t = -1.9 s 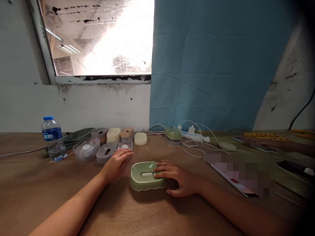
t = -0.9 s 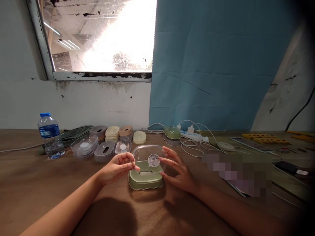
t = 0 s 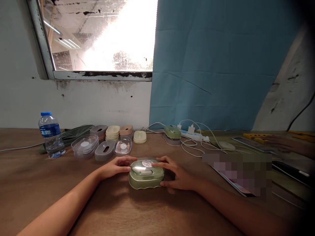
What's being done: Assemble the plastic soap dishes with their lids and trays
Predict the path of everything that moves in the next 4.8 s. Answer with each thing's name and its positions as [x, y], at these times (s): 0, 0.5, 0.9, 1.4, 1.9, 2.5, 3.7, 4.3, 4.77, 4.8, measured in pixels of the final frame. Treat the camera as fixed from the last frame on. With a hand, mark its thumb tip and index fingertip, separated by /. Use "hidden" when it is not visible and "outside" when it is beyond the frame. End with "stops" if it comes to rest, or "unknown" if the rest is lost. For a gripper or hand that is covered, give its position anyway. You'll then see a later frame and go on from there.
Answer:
green soap dish: [146, 177] [145, 180] [145, 181] [146, 180] [163, 155] [163, 152] [157, 138] stops
clear lid with sticker: [146, 168] [145, 171] [145, 172] [146, 170] [164, 150] [163, 147] [158, 135] stops
cream soap tray: [140, 136] [140, 136] [140, 136] [140, 136] [140, 136] [140, 136] [140, 136] [140, 136] [141, 131] [142, 130]
left hand: [131, 169]/[138, 160] [129, 173]/[136, 163] [128, 176]/[136, 166] [130, 175]/[139, 164] [128, 161]/[133, 161] [126, 161]/[131, 162] [123, 159]/[128, 160] [116, 155]/[121, 150] [109, 155]/[109, 155] [109, 154]/[109, 155]
right hand: [162, 186]/[153, 165] [162, 188]/[152, 168] [163, 191]/[151, 171] [164, 188]/[152, 171] [170, 164]/[164, 149] [169, 161]/[163, 150] [155, 147]/[155, 137] [139, 142]/[140, 138] [142, 138]/[141, 136] [143, 138]/[141, 136]

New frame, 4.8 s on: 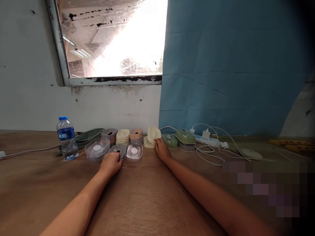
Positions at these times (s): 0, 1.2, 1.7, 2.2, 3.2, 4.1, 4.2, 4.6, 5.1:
cream soap tray: [154, 134] [165, 193] [165, 198] [163, 200] [163, 200] [163, 200] [163, 200] [163, 202] [167, 203]
grey slotted soap dish: [117, 151] [170, 173] [165, 183] [162, 185] [163, 188] [163, 188] [163, 188] [163, 191] [169, 191]
clear lid with sticker: [134, 151] [134, 151] [134, 151] [134, 151] [155, 160] [162, 173] [161, 178] [162, 179] [169, 181]
left hand: [121, 160]/[120, 160] [155, 182]/[158, 178] [153, 198]/[155, 192] [131, 161]/[137, 159] [142, 162]/[141, 160] [147, 177]/[149, 155] [146, 181]/[150, 162] [145, 184]/[152, 169] [149, 178]/[156, 171]
right hand: [154, 143]/[152, 141] [188, 177]/[184, 160] [187, 199]/[172, 184] [188, 202]/[171, 188] [183, 181]/[177, 166] [180, 190]/[172, 167] [179, 189]/[169, 169] [181, 203]/[169, 174] [187, 212]/[176, 181]

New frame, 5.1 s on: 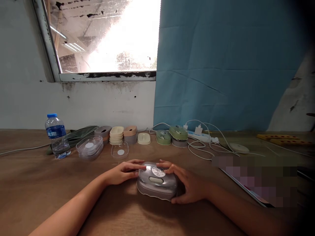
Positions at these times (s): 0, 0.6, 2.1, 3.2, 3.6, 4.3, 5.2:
grey slotted soap dish: [157, 186] [158, 132] [163, 133] stops
clear lid with sticker: [157, 176] [158, 127] [163, 128] stops
cream soap tray: [144, 138] [144, 138] [144, 138] [144, 138] [144, 138] [161, 190] [158, 194]
pink slotted soap dish: [130, 130] [130, 130] [130, 130] [149, 166] [152, 170] [159, 177] [158, 180]
clear lid with sticker: [120, 151] [120, 151] [120, 151] [120, 151] [120, 151] [120, 151] [131, 148]
left hand: [138, 173]/[147, 167] [123, 152]/[125, 148] [125, 165]/[130, 154] [134, 160]/[133, 146] [141, 176]/[143, 156] [151, 190]/[149, 173] [130, 150]/[128, 153]
right hand: [174, 204]/[165, 176] [159, 139]/[160, 129] [159, 153]/[149, 150] [166, 171]/[159, 171] [171, 188]/[166, 174] [174, 198]/[161, 168] [172, 188]/[162, 164]

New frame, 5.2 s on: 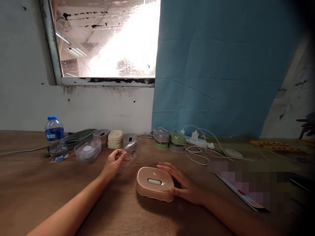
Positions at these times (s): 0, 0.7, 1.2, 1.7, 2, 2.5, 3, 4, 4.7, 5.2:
pink slotted soap dish: [155, 184] [155, 184] [153, 187] [149, 170] [144, 149] [145, 142] [146, 142] [146, 142] [143, 141] [144, 145]
clear lid with sticker: [129, 151] [154, 172] [153, 178] [149, 160] [145, 143] [145, 138] [146, 137] [146, 137] [143, 137] [144, 140]
left hand: [128, 154]/[126, 156] [130, 156]/[138, 162] [139, 198]/[145, 166] [128, 164]/[127, 155] [127, 162]/[124, 156] [127, 164]/[126, 158] [128, 165]/[128, 159] [129, 166]/[129, 159] [128, 167]/[129, 160] [126, 165]/[127, 159]
right hand: [168, 191]/[159, 168] [168, 197]/[161, 170] [170, 205]/[160, 174] [159, 175]/[153, 165] [149, 151]/[144, 146] [146, 145]/[145, 140] [160, 148]/[157, 147] [157, 148]/[154, 148] [141, 142]/[141, 138] [141, 144]/[141, 141]

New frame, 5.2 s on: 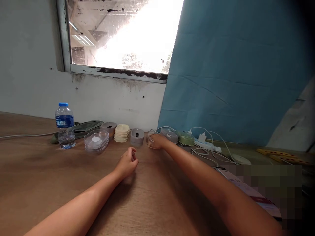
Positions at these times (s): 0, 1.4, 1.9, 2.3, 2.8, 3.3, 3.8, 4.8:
grey slotted soap dish: [137, 136] [178, 180] [182, 153] [168, 168] [165, 176] [166, 176] [167, 178] [170, 178]
cream soap tray: [122, 129] [131, 125] [162, 173] [162, 182] [164, 188] [164, 189] [164, 192] [164, 192]
left hand: [136, 160]/[137, 153] [132, 134]/[134, 130] [147, 178]/[155, 178] [151, 176]/[144, 165] [151, 191]/[155, 176] [152, 187]/[154, 176] [140, 153]/[143, 149] unknown
right hand: [149, 141]/[149, 137] [186, 199]/[185, 183] [184, 164]/[186, 151] [173, 180]/[171, 160] [174, 196]/[165, 165] [175, 194]/[165, 166] [175, 199]/[166, 167] [176, 200]/[166, 167]

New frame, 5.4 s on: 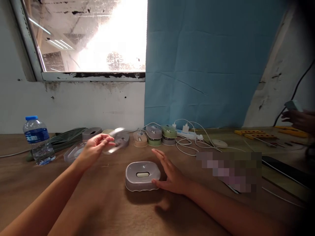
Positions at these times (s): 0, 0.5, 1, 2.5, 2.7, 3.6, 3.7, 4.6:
grey slotted soap dish: [143, 176] [143, 176] [143, 181] [142, 180] [142, 180] [142, 179] [139, 169] [139, 136]
clear lid with sticker: [115, 141] [142, 165] [142, 170] [141, 170] [141, 170] [143, 169] [140, 160] [139, 131]
left hand: [111, 139]/[111, 141] [126, 159]/[131, 151] [131, 182]/[135, 164] [131, 175]/[136, 162] [131, 177]/[136, 162] [116, 156]/[115, 153] [112, 154]/[111, 151] [94, 153]/[100, 155]
right hand: [154, 182]/[153, 152] [154, 181]/[151, 159] [156, 189]/[148, 162] [157, 188]/[145, 164] [157, 188]/[145, 164] [148, 194]/[145, 168] [143, 180]/[141, 158] [118, 145]/[119, 141]

